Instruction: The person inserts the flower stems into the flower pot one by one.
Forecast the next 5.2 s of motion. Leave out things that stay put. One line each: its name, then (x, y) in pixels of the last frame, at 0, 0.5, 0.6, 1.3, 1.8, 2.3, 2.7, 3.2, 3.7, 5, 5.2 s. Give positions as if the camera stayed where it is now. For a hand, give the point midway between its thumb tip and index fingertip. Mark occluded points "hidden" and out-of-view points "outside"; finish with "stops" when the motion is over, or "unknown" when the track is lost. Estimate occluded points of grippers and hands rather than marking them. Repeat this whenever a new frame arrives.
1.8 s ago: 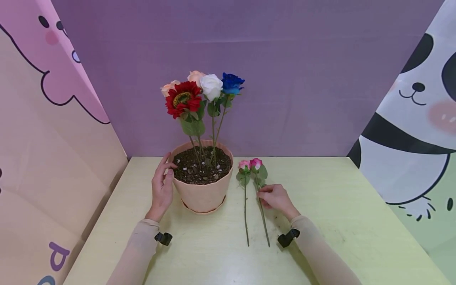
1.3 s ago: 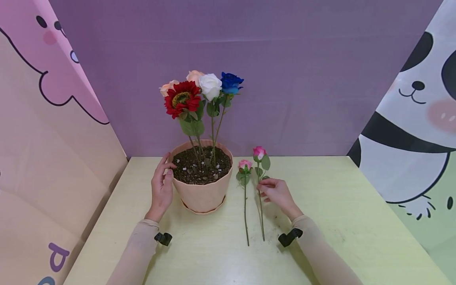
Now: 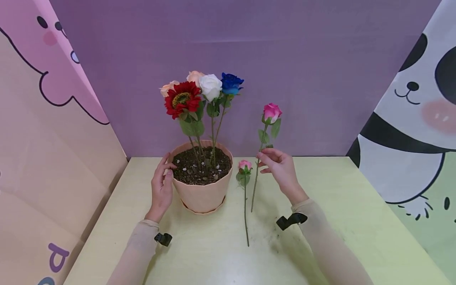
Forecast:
deep pink rose: (259, 158) (252, 140) (251, 134) (228, 128) (207, 135) (201, 137) (198, 141) (200, 141) stops
right hand: (266, 153) (260, 137) (259, 133) (234, 131) (214, 140) (209, 144) (207, 147) (208, 148) (213, 146) (244, 150) (246, 156)

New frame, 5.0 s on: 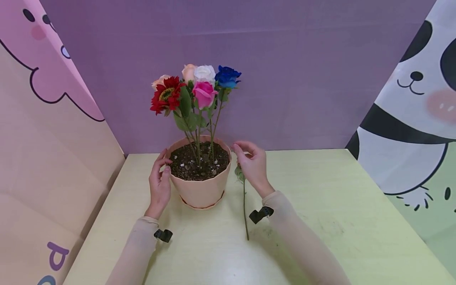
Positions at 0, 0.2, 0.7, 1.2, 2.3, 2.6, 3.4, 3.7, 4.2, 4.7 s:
light pink rose: (244, 192) (244, 192) (244, 192) (244, 192) (246, 193) (248, 190) (249, 178) (253, 168) (261, 153) (267, 136)
right hand: (242, 146) (244, 152) (252, 170) (255, 180) (252, 184) (253, 182) (257, 171) (261, 164) (268, 149) (274, 135)

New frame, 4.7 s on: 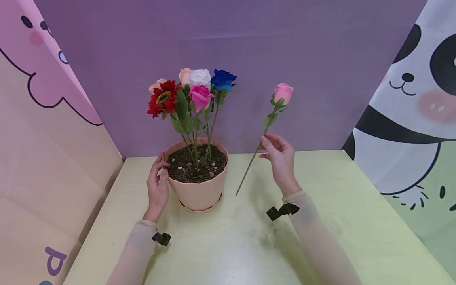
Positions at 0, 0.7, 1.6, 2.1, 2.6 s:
light pink rose: (263, 137) (258, 112) (216, 128) (208, 133) (207, 132)
right hand: (270, 136) (264, 112) (221, 134) (216, 139) (215, 138)

